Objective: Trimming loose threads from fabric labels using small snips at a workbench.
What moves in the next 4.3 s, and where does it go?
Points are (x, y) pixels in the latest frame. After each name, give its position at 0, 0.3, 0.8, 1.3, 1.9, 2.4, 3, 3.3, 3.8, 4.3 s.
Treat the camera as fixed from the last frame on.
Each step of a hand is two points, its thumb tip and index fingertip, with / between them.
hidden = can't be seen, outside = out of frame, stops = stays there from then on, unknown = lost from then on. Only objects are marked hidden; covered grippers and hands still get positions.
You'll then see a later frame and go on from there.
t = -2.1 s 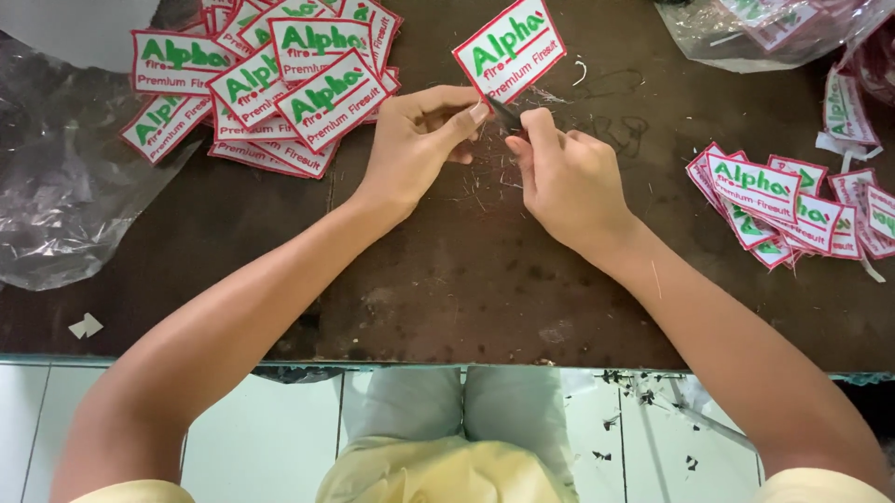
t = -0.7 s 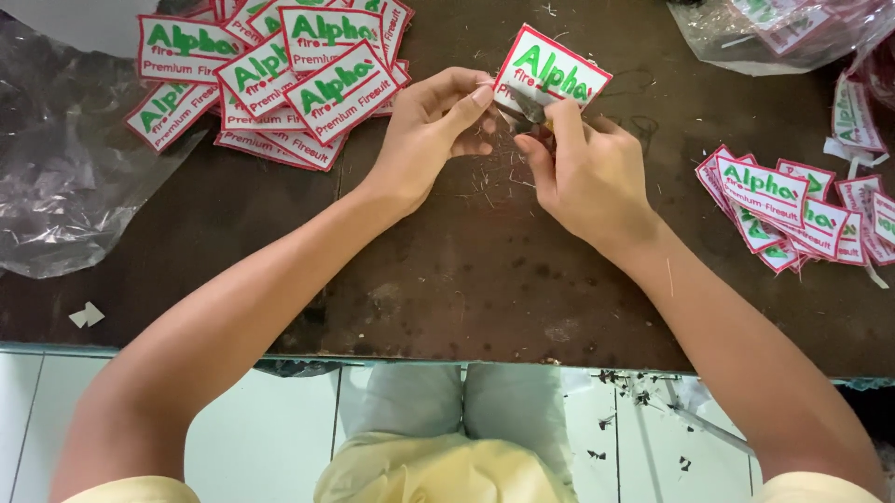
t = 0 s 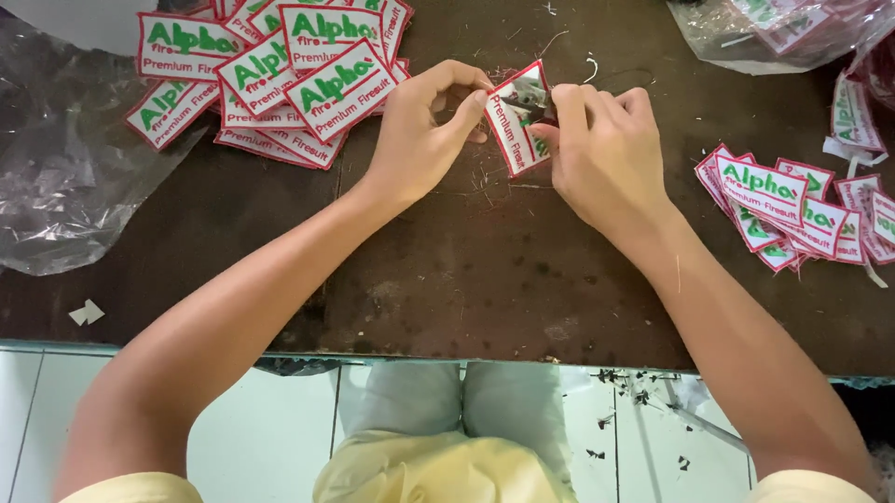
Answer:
Alpha fabric label with red border: (523, 119) (523, 125) (522, 135) (524, 143) (534, 89) (507, 83) (520, 68) stops
small metal thread snips: (536, 99) (533, 103) (532, 104) (533, 105) (614, 88) (598, 78) (528, 117) stops
right hand: (540, 114)/(561, 111) (540, 113)/(560, 107) (540, 113)/(559, 107) (547, 110)/(560, 130) (572, 91)/(574, 113) (574, 94)/(600, 70) (516, 145)/(545, 129) (517, 144)/(546, 126) (521, 137)/(540, 122) (527, 134)/(539, 128)

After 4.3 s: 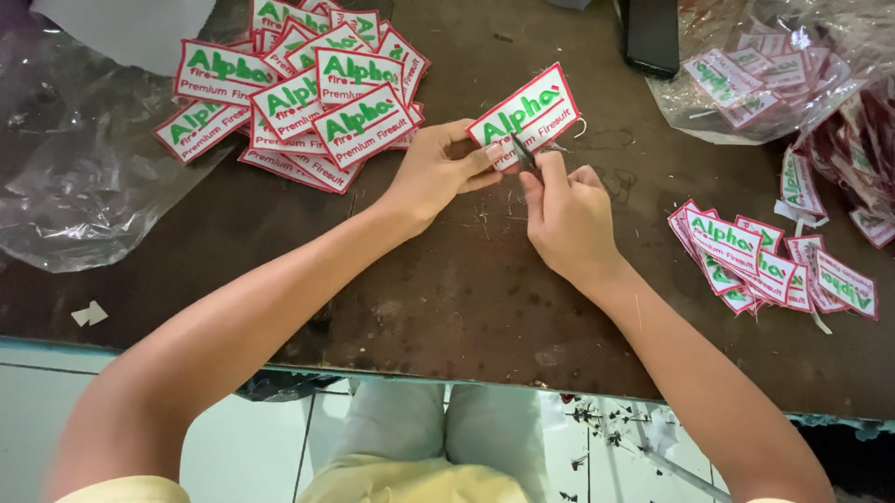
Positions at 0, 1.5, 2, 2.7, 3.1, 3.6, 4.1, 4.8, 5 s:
Alpha fabric label with red border: (526, 119) (485, 143) (479, 149) (474, 154) (474, 152) (475, 157) (482, 160) (485, 152) (483, 151)
left hand: (502, 148)/(506, 132) (485, 142)/(486, 118) (486, 146)/(489, 121) (488, 140)/(486, 128) (485, 146)/(489, 134) (484, 148)/(488, 141) (486, 154)/(494, 147) (491, 144)/(499, 139) (491, 142)/(495, 134)

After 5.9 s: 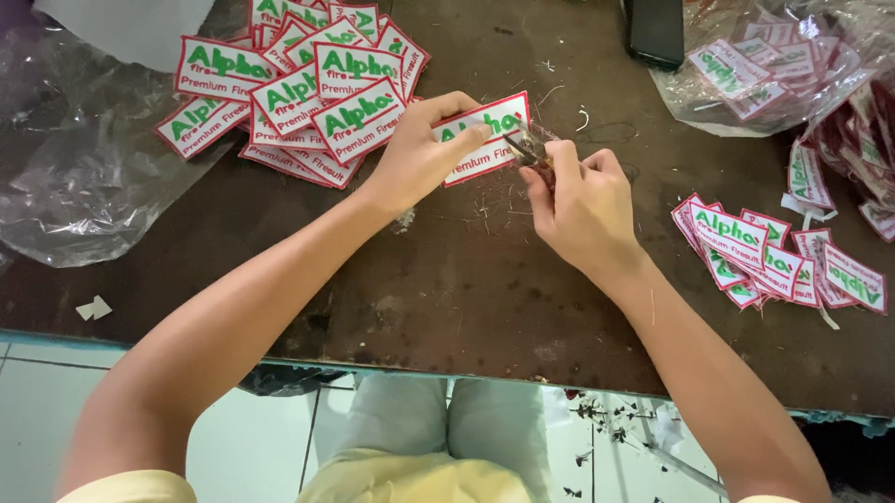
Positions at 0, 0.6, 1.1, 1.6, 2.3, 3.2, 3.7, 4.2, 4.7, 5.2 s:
small metal thread snips: (531, 151) (533, 150) (532, 155) (528, 156) (530, 150) (532, 152) (526, 156) (527, 154) (566, 138) (563, 170)
left hand: (490, 135)/(496, 123) (496, 134)/(494, 143) (493, 143)/(499, 136) (497, 142)/(503, 134) (499, 135)/(500, 141) (497, 133)/(499, 142) (500, 146)/(503, 150) (500, 133)/(498, 147) (483, 126)/(492, 132) (485, 130)/(488, 136)
right hand: (524, 172)/(548, 161) (529, 167)/(548, 161) (520, 173)/(542, 166) (529, 177)/(538, 168) (539, 166)/(542, 169) (530, 169)/(546, 167) (529, 169)/(543, 176) (531, 169)/(543, 169) (572, 157)/(575, 137) (525, 186)/(555, 153)

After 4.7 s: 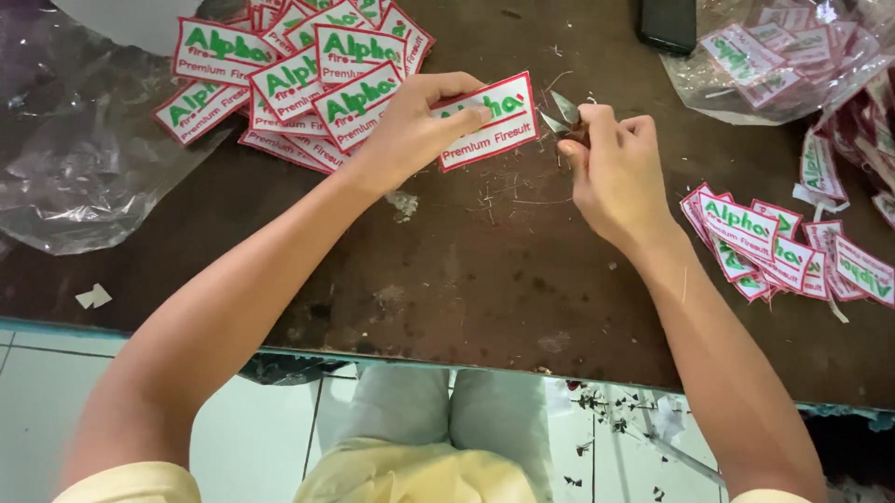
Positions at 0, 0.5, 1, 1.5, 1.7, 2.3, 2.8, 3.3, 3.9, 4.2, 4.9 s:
Alpha fabric label with red border: (484, 123) (481, 128) (480, 124) (500, 143) (508, 157) (507, 145) (509, 148) (509, 153) (515, 149) (514, 151) (520, 158)
small metal thread snips: (572, 126) (569, 159) (569, 181) (559, 147) (556, 151) (548, 134) (549, 129) (546, 130) (534, 144) stops
left hand: (487, 112)/(495, 119) (489, 117)/(491, 122) (490, 114)/(493, 118) (501, 144)/(507, 123) (505, 153)/(519, 136) (502, 139)/(501, 136) (505, 143)/(507, 136) (502, 147)/(510, 139) (503, 148)/(512, 106) (495, 120)/(497, 119) (501, 124)/(499, 129)
right hand: (578, 146)/(581, 124) (529, 175)/(560, 141) (567, 181)/(538, 137) (539, 155)/(539, 167) (556, 168)/(548, 156) (551, 145)/(564, 150) (556, 140)/(566, 155) (555, 141)/(567, 158) (534, 155)/(551, 141) (525, 160)/(547, 151) (530, 155)/(546, 149)

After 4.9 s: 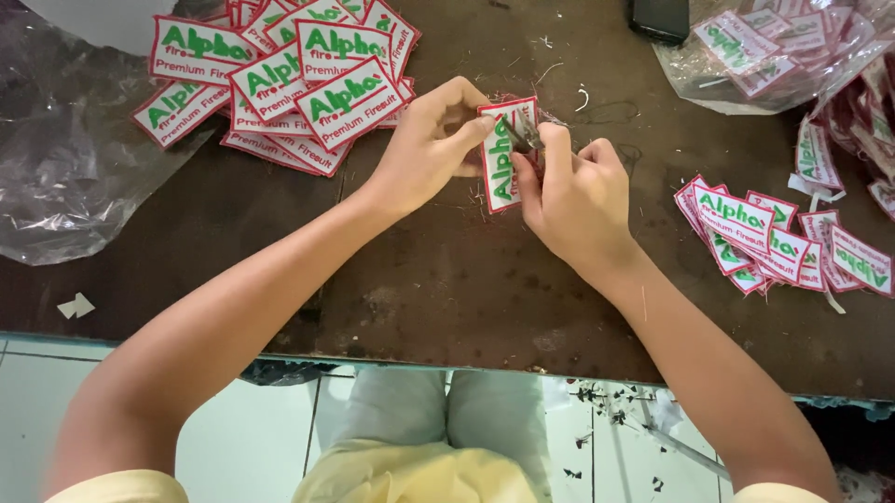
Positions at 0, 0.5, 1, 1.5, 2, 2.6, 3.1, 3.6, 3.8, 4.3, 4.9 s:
Alpha fabric label with red border: (512, 154) (514, 153) (519, 164) (513, 153) (515, 155) (513, 157) (515, 162) (511, 151) (514, 154) (512, 158) (526, 126)
small metal thread snips: (527, 142) (529, 140) (531, 136) (531, 140) (525, 142) (528, 143) (530, 136) (527, 138) (523, 140) (519, 144) (611, 105)
left hand: (492, 119)/(490, 125) (495, 120)/(492, 125) (504, 132)/(506, 126) (496, 123)/(499, 116) (497, 127)/(500, 119) (495, 129)/(499, 128) (496, 132)/(500, 127) (494, 121)/(499, 111) (499, 123)/(503, 116) (499, 124)/(508, 117) (517, 164)/(523, 146)
right hand: (522, 150)/(539, 144) (524, 152)/(541, 139) (525, 150)/(541, 130) (523, 154)/(541, 138) (519, 159)/(539, 144) (520, 159)/(539, 143) (518, 154)/(539, 136) (517, 154)/(541, 141) (515, 158)/(535, 145) (518, 160)/(525, 153) (578, 110)/(571, 113)

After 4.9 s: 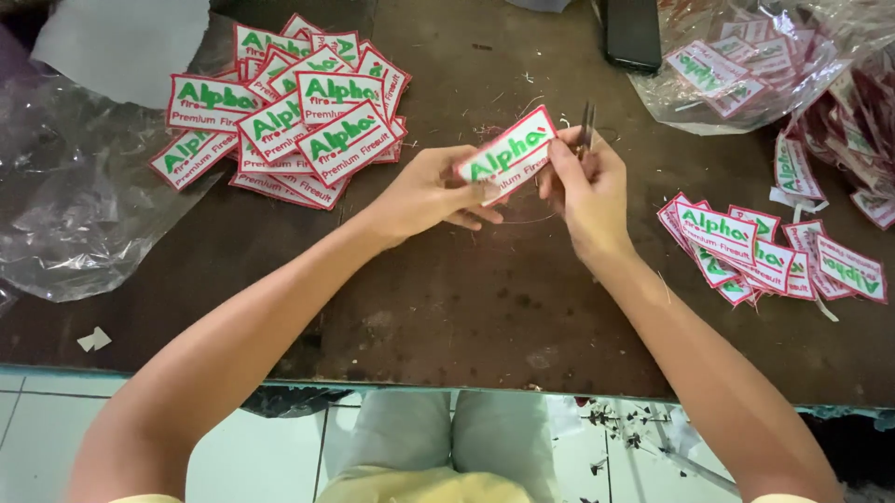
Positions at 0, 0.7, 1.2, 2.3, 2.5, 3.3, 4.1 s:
Alpha fabric label with red border: (509, 156) (538, 124) (547, 120) (474, 151) (470, 164) (479, 190) (471, 182)
small metal thread snips: (586, 134) (617, 125) (626, 126) (517, 203) (511, 192) (517, 163) (518, 166)
left hand: (502, 192)/(508, 175) (463, 136)/(479, 138) (453, 117)/(476, 122) (451, 129)/(434, 101) (461, 144)/(445, 105) (481, 171)/(471, 123) (476, 163)/(463, 119)
right hand: (556, 140)/(551, 143) (588, 129)/(575, 132) (593, 127)/(580, 130) (512, 207)/(501, 190) (486, 214)/(510, 184) (512, 172)/(526, 169) (514, 176)/(527, 176)

